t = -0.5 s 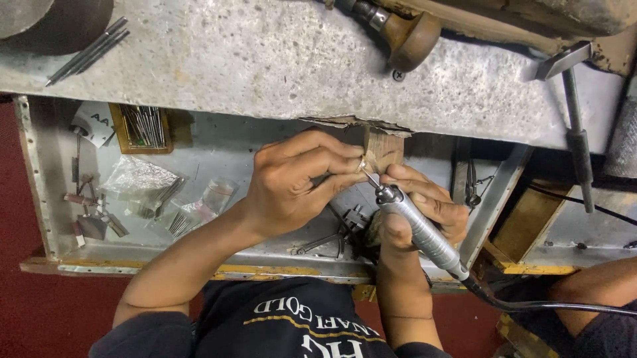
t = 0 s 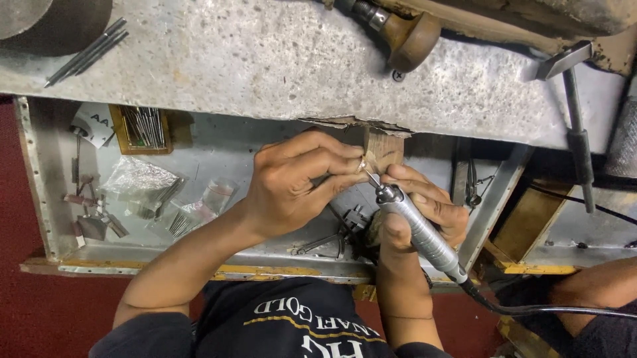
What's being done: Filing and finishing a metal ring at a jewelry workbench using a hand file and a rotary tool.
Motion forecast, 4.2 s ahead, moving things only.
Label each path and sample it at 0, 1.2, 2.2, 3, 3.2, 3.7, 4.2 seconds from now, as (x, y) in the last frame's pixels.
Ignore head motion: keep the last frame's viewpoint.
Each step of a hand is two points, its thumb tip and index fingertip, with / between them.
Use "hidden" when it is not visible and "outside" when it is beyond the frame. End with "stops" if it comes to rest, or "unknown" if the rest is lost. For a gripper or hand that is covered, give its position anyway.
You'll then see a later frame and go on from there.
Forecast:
small gold ring: (362, 165) (363, 166) (387, 277) (381, 300) (381, 296) (397, 314) (397, 302)
silver rotary tool handpiece with black cable: (418, 228) (420, 229) (464, 192) (447, 170) stops
left hand: (363, 175)/(357, 172) (364, 175)/(358, 171) (393, 279)/(366, 285) (381, 291)/(391, 287) (383, 290)/(392, 284) (396, 322)/(396, 315) (393, 316)/(397, 310)
right hand: (386, 223)/(411, 200) (386, 224)/(410, 202) (467, 168)/(446, 177) (441, 166)/(431, 172) (440, 197)/(434, 171) (392, 291)/(407, 274) (394, 295)/(397, 283)

